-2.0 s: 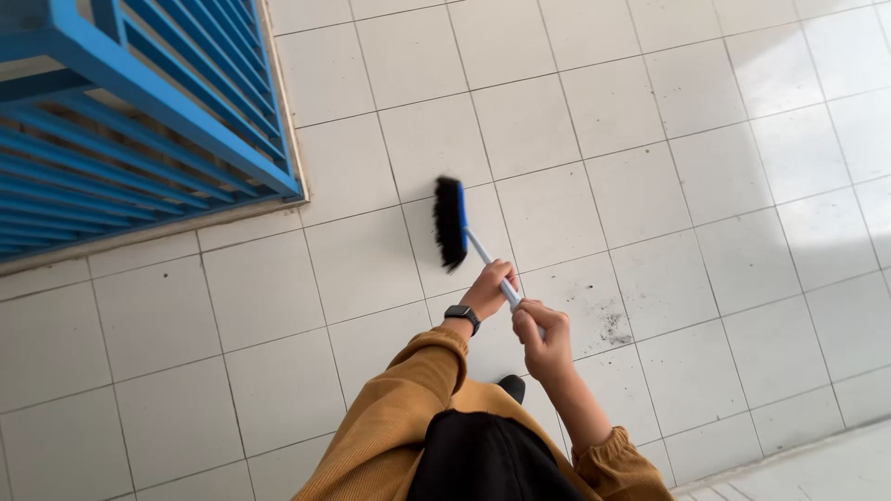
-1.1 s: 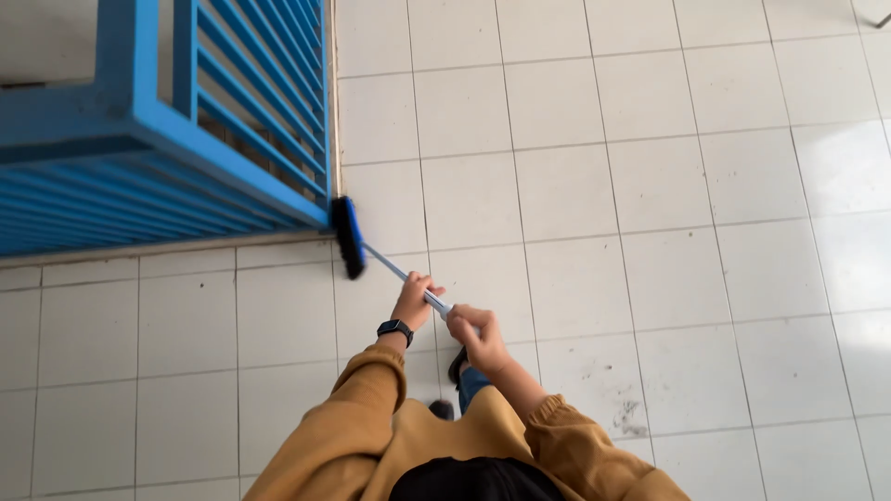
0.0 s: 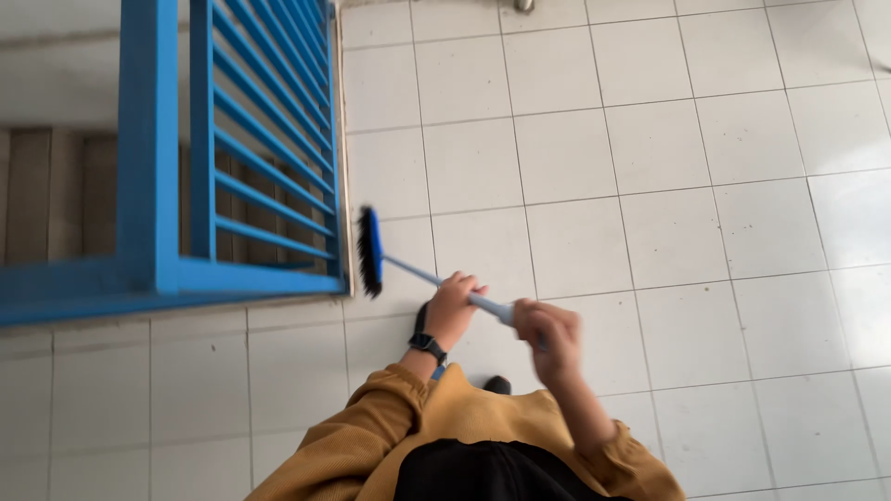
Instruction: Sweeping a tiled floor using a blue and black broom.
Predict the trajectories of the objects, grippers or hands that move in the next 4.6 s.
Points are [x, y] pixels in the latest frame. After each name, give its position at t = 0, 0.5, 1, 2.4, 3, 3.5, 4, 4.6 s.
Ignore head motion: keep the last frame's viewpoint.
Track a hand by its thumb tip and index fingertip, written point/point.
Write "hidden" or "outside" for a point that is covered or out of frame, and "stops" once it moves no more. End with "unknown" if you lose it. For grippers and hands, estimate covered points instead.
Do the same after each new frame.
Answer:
blue and black broom: [384, 256] [427, 215] [503, 185] [496, 148] [487, 197] [539, 194] [429, 208] [658, 376]
left hand: [486, 288]/[474, 294] [483, 277]/[478, 281] [574, 272]/[564, 274] [557, 241]/[547, 247] [509, 266]/[505, 267] [579, 293]/[564, 296] [466, 289]/[461, 290] [613, 448]/[602, 441]
right hand: [534, 316]/[538, 342] [489, 284]/[482, 302] [593, 296]/[580, 295] [590, 250]/[574, 275] [509, 260]/[502, 278] [596, 318]/[582, 340] [497, 300]/[489, 323] [625, 486]/[609, 496]

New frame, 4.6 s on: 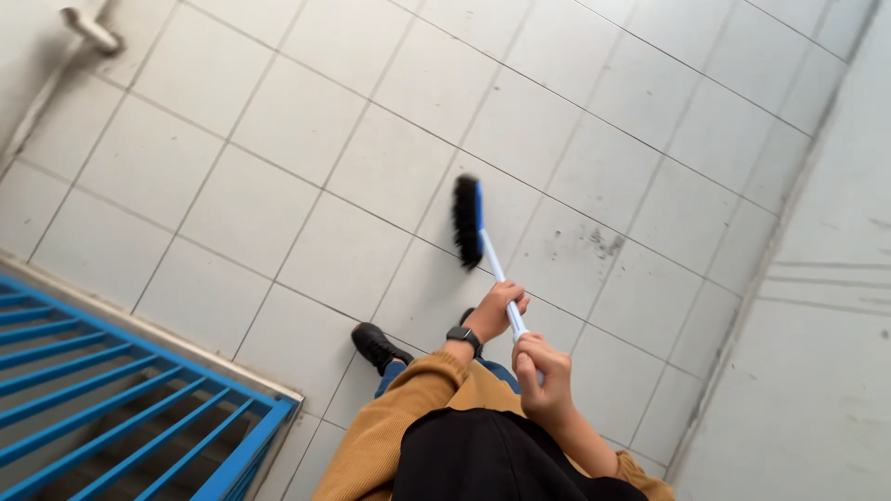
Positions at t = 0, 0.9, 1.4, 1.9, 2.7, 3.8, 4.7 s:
blue and black broom: [483, 234] [422, 344] [583, 262] [478, 272] [585, 214] [336, 188] [224, 237]
left hand: [526, 300]/[516, 305] [480, 354]/[474, 363] [601, 329]/[592, 330] [540, 330]/[539, 336] [633, 280]/[617, 285] [420, 235]/[412, 245] [346, 273]/[347, 272]
right hand: [522, 354]/[524, 370] [522, 388]/[525, 404] [612, 400]/[617, 409] [651, 386]/[641, 406] [694, 339]/[691, 356] [427, 238]/[426, 266] [374, 254]/[381, 286]

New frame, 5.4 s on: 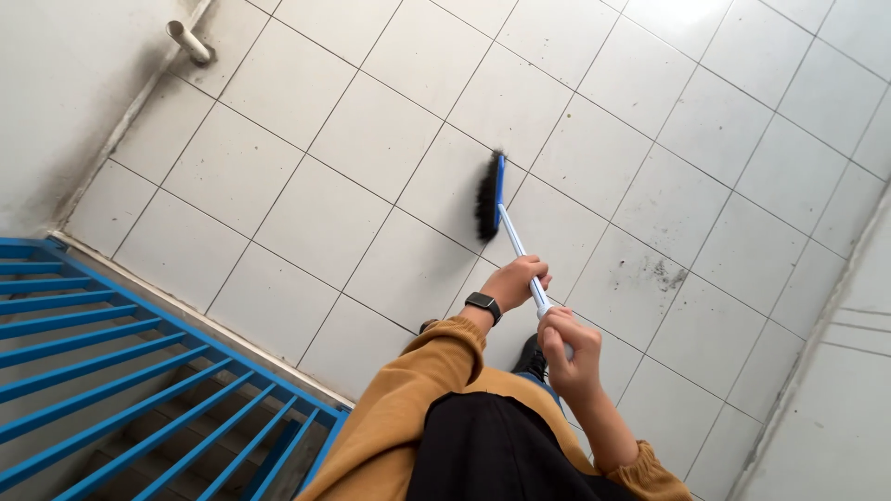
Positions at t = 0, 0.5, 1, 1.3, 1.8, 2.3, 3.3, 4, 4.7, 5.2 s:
blue and black broom: [501, 207] [333, 282] [353, 182] [444, 119] [423, 109] [242, 112] [135, 176] outside [99, 124] outside
left hand: [549, 276]/[538, 281] [440, 313]/[436, 310] [444, 222]/[444, 216] [527, 168]/[518, 168] [486, 160]/[476, 150] [369, 124]/[352, 108] [270, 170]/[265, 178] [156, 161]/[152, 163] [222, 118]/[220, 124] [84, 130]/[73, 126]
right hand: [551, 327]/[552, 345] [502, 328]/[507, 356] [483, 196]/[486, 220] [563, 139]/[565, 169] [493, 132]/[500, 143] [343, 49]/[349, 71] [188, 138]/[203, 157] [110, 95]/[126, 121] [119, 71]/[137, 98] outside

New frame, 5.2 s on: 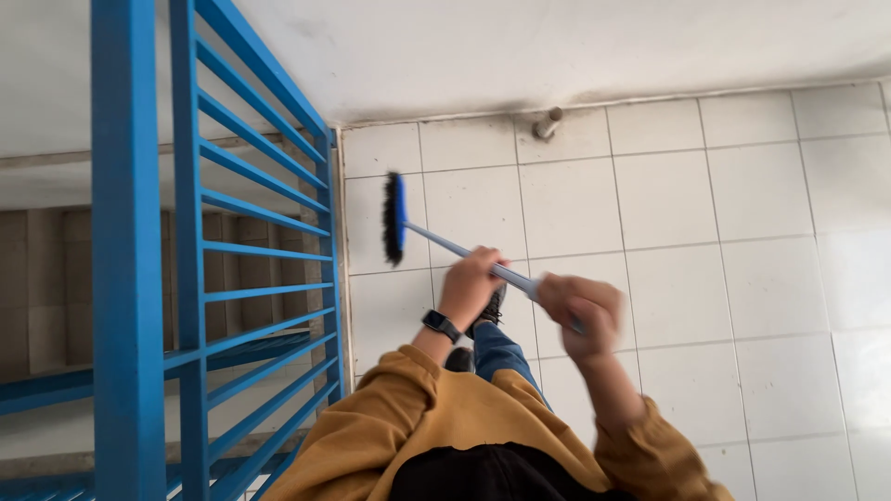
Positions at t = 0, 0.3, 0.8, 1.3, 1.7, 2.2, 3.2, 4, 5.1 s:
blue and black broom: [406, 224] [377, 170] [443, 127] [520, 105] [390, 100] [497, 94] [595, 151] [434, 123] [552, 159]
left hand: [507, 273]/[504, 266] [432, 218]/[431, 220] [504, 193]/[503, 197] [594, 203]/[590, 199] [437, 172]/[440, 167] [518, 216]/[524, 214] [561, 259]/[561, 256] [475, 198]/[477, 193] [533, 265]/[535, 264]
right hand: [580, 301]/[580, 321] [455, 242]/[457, 246] [543, 182]/[528, 193] [699, 177]/[685, 198] [485, 148]/[474, 157] [561, 222]/[547, 227] [580, 244]/[570, 251] [530, 170]/[517, 189] [615, 292]/[579, 296]

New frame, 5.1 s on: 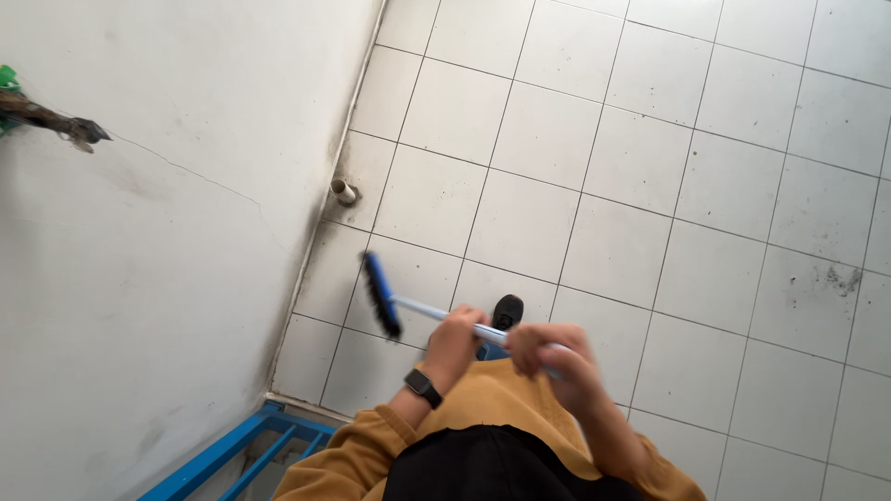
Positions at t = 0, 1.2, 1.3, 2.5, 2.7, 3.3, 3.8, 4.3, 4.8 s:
blue and black broom: [394, 301] [374, 251] [370, 246] [342, 72] [396, 76] [463, 24] [443, 116] [595, 109] [463, 140]
left hand: [484, 331]/[483, 329] [451, 257]/[448, 259] [437, 255]/[436, 258] [425, 144]/[424, 142] [466, 144]/[461, 147] [539, 123]/[527, 128] [498, 178]/[495, 182] [614, 199]/[604, 201] [510, 223]/[513, 222]
right hand: [550, 351]/[539, 369] [496, 244]/[497, 259] [480, 247]/[480, 260] [440, 101]/[436, 121] [466, 113]/[463, 130] [553, 74]/[556, 97] [519, 163]/[518, 175] [627, 202]/[630, 213] [598, 208]/[590, 232]

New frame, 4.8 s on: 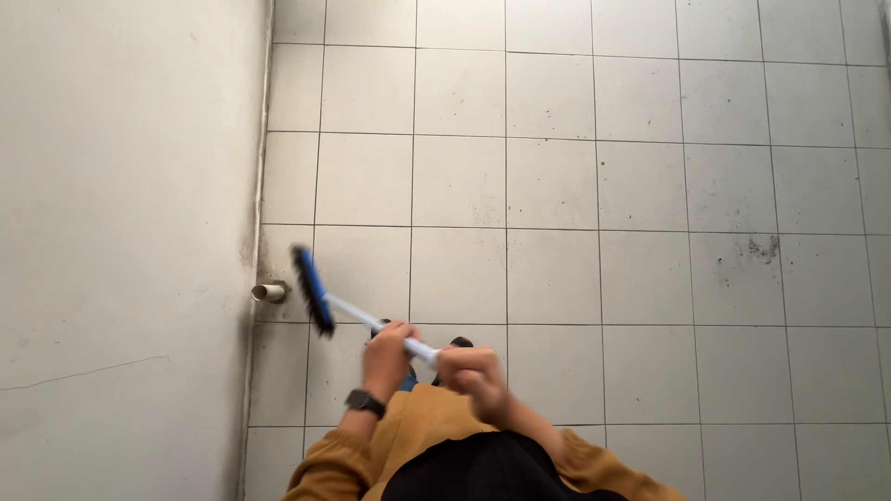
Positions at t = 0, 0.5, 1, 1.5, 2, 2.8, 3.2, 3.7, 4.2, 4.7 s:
blue and black broom: [329, 298] [388, 355] [440, 335] [239, 478] [363, 376] [353, 432] [506, 391] [629, 345] [479, 342] [613, 265]
left hand: [412, 342]/[415, 340] [456, 371]/[453, 375] [484, 397]/[475, 402] [342, 451]/[340, 450] [436, 403]/[432, 407] [458, 435]/[454, 436] [559, 408]/[556, 412] [687, 383]/[678, 386] [542, 352]/[538, 353] [656, 325]/[650, 323]
right hand: [460, 370]/[464, 385] [480, 409]/[485, 418] outside/[477, 499] [346, 485]/[354, 496] [421, 486]/[426, 495] [535, 490]/outside [627, 481]/[631, 487] [812, 492]/[806, 495] [619, 384]/[623, 400] [721, 356]/[717, 372]

